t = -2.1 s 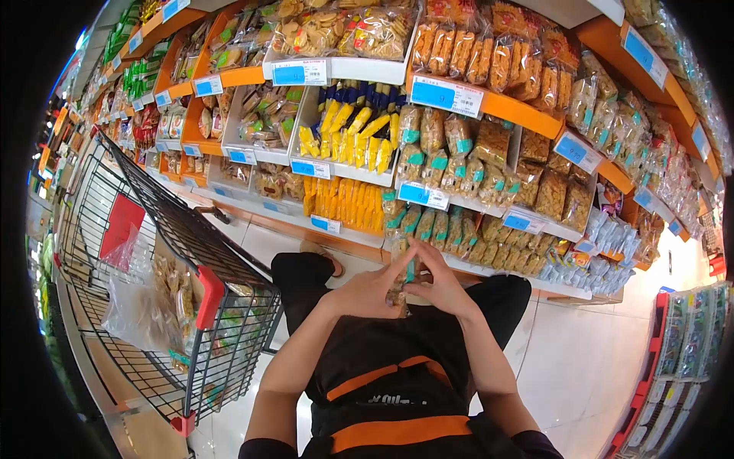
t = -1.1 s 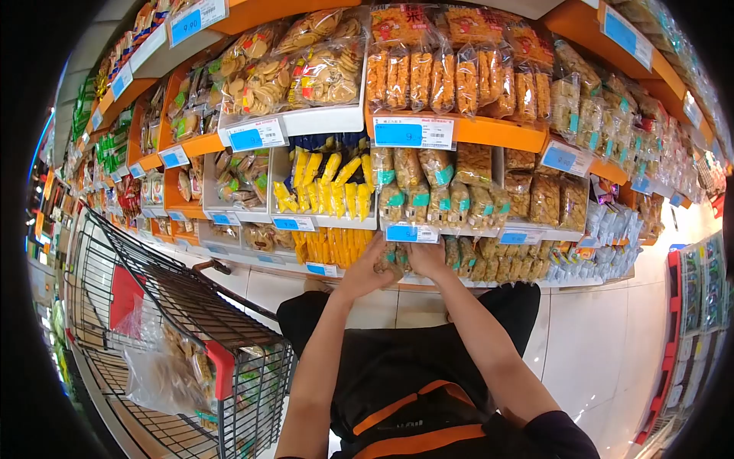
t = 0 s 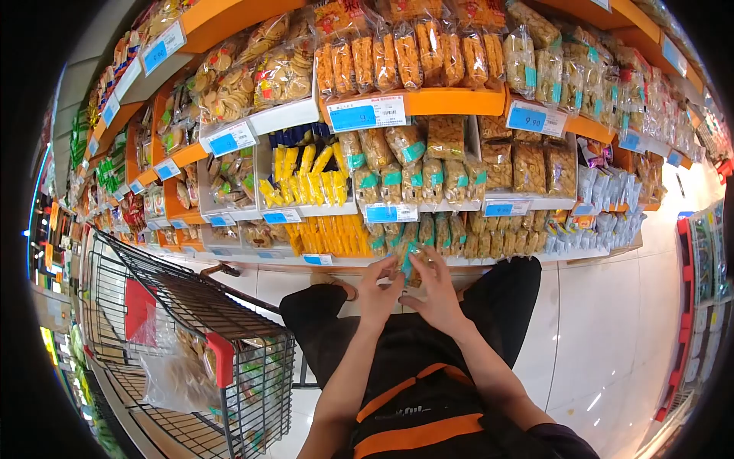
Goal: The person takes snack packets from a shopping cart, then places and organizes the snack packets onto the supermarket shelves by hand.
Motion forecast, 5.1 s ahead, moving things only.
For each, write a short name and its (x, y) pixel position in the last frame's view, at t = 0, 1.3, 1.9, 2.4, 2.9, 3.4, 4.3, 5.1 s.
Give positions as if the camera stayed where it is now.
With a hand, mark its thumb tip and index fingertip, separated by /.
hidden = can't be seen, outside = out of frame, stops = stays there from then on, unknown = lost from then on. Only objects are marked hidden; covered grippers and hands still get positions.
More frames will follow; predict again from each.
teal-striped snack packet: (406, 260) (427, 230) (428, 234) hidden hidden hidden hidden hidden
teal-striped snack packets: hidden hidden hidden hidden (223, 414) (223, 415) (171, 379) (411, 258)
left hand: (402, 277)/(395, 257) (341, 300)/(354, 271) (226, 399)/(219, 390) (239, 411)/(221, 394) (262, 437)/(241, 411) (223, 411)/(214, 410) (168, 392)/(162, 377) (416, 268)/(409, 252)
right hand: (412, 284)/(424, 247) (407, 230)/(429, 209) (384, 335)/(382, 324) (389, 330)/(387, 322) (400, 334)/(396, 327) (400, 338)/(398, 331) (377, 330)/(369, 322) (440, 231)/(451, 214)

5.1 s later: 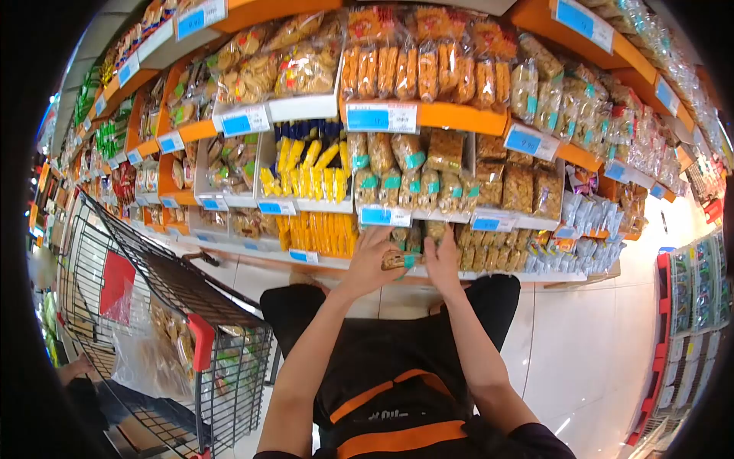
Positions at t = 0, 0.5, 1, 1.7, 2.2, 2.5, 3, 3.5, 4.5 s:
teal-striped snack packet: (188, 346) (188, 346) (188, 346) (188, 346) (188, 346) (182, 339) (152, 314) (378, 299) (429, 239)
left hand: (404, 271)/(398, 255) (400, 256)/(391, 241) (407, 276)/(399, 257) (408, 245)/(405, 227) (233, 368)/(223, 345) (175, 350)/(162, 343) (128, 345)/(138, 317) (391, 322)/(377, 292) (422, 248)/(428, 225)
right hand: (429, 238)/(441, 224) (413, 233)/(417, 231) (413, 270)/(424, 250) (426, 231)/(427, 231) (426, 230)/(438, 212) (405, 252)/(409, 231) (391, 287)/(387, 273) (391, 314)/(395, 285) (440, 231)/(447, 236)

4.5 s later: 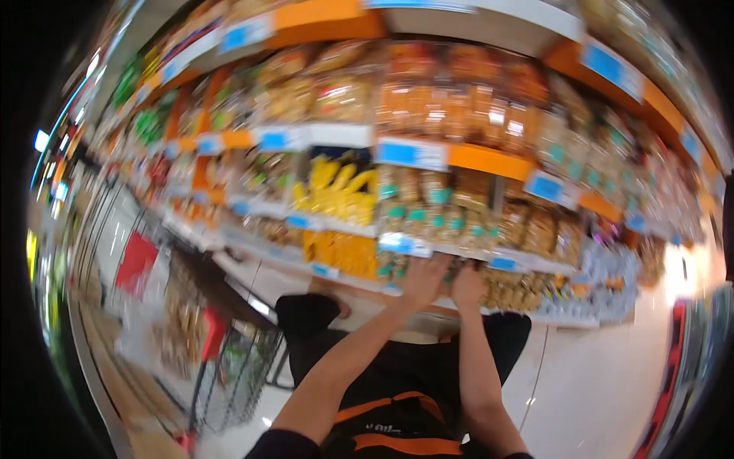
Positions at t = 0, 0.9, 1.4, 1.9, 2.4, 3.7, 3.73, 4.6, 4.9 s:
teal-striped snack packet: hidden (229, 315) (171, 312) (363, 347) (478, 278) (469, 282) (469, 282) hidden hidden
left hand: (440, 279)/(449, 257) (233, 331)/(236, 321) (157, 325)/(156, 324) (333, 333)/(331, 332) (461, 276)/(465, 254) (455, 274)/(455, 257) (455, 273)/(456, 256) (411, 271)/(397, 254) (394, 285)/(370, 260)
right hand: (460, 264)/(467, 270) (423, 302)/(429, 286) (400, 323)/(398, 312) (378, 351)/(362, 331) (470, 289)/(491, 275) (471, 268)/(480, 255) (471, 267)/(479, 255) (453, 260)/(471, 259) (463, 265)/(475, 252)

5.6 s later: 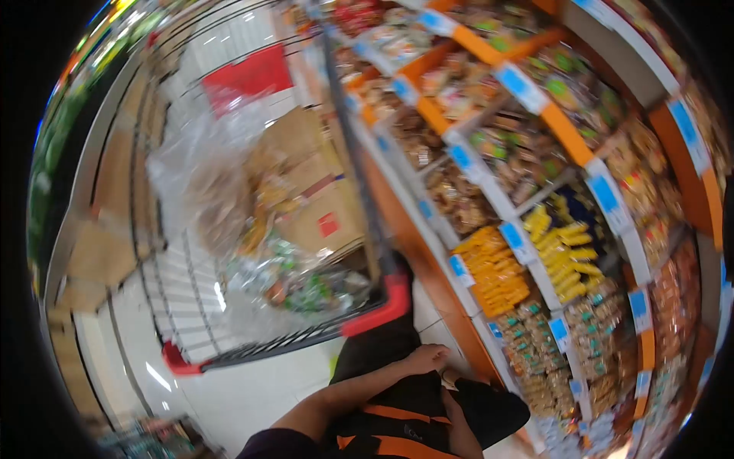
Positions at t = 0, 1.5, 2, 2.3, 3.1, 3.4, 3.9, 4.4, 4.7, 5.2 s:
teal-striped pale snack packet: (605, 312) (605, 312) (605, 312) (605, 312) (605, 312) (620, 351) (540, 364) (531, 364) (528, 359) (524, 359)
clear packet of golden-brown snacks: (616, 337) (616, 337) (616, 337) (616, 337) (616, 337) (627, 358) (553, 387) (548, 388) (545, 382) (550, 380)

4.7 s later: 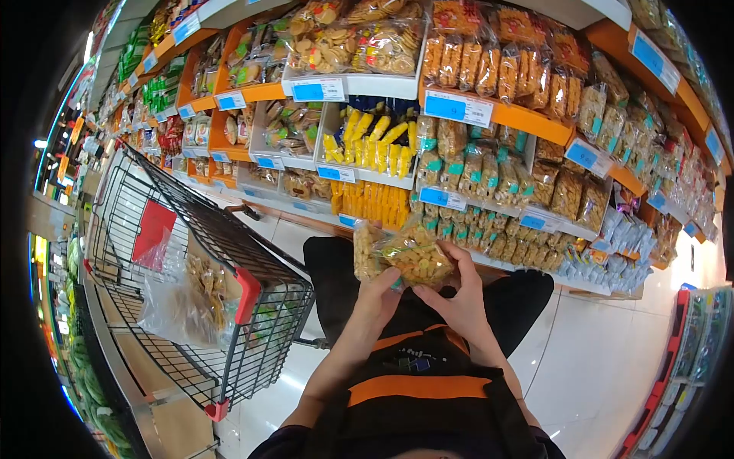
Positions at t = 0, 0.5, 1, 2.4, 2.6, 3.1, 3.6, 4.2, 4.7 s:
teal-striped pale snack packet: (370, 252) (370, 254) (385, 285) (401, 282) (378, 287) hidden hidden hidden hidden
clear packet of golden-brown snacks: (417, 257) (417, 252) (453, 269) (441, 290) (408, 284) (221, 326) hidden hidden hidden
left hand: (397, 271)/(382, 228) (387, 267)/(389, 235) (402, 312)/(399, 247) (411, 307)/(409, 249) (401, 307)/(383, 255) (222, 322)/(203, 305) (233, 292)/(219, 272) (430, 304)/(440, 282) (435, 313)/(446, 289)
right hand: (417, 287)/(439, 243) (425, 281)/(452, 236) (479, 246)/(476, 232) (472, 253)/(460, 250) (439, 264)/(431, 255) (449, 254)/(439, 245) (493, 207)/(527, 177) (482, 192)/(503, 164) (508, 207)/(536, 184)

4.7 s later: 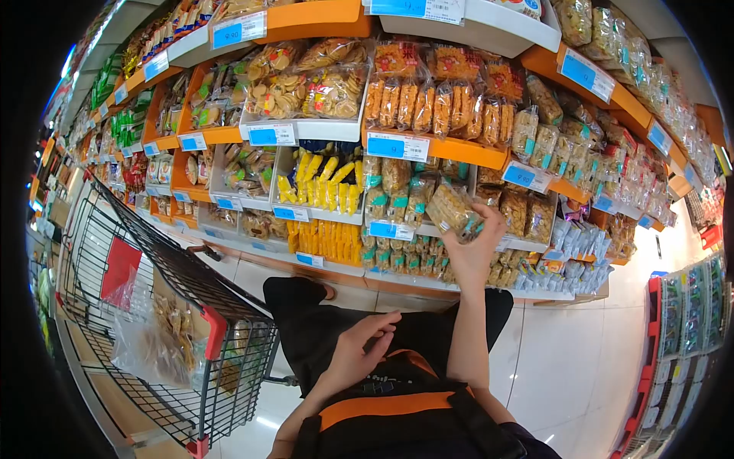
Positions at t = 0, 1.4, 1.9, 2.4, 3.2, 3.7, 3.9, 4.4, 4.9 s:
teal-striped snack packet: (461, 211) (403, 295) (400, 279) (379, 290) (402, 281) (403, 282) (421, 269) (426, 279) (423, 282)
pair of teal-striped snack packets: (445, 216) (363, 315) (348, 332) (359, 350) (362, 346) (362, 335) (349, 326) (370, 308) (376, 307)
left hand: (392, 336)/(399, 313) (373, 295)/(382, 265) (328, 317)/(346, 302) (343, 339)/(372, 312) (345, 343)/(374, 307) (342, 323)/(366, 306) (328, 317)/(342, 293) (367, 335)/(349, 324) (369, 334)/(355, 324)
right hand: (451, 232)/(475, 208) (403, 329)/(419, 275) (427, 286)/(417, 258) (389, 338)/(388, 296) (414, 304)/(449, 247) (409, 298)/(420, 259) (431, 278)/(425, 266) (445, 280)/(394, 274) (440, 283)/(401, 271)

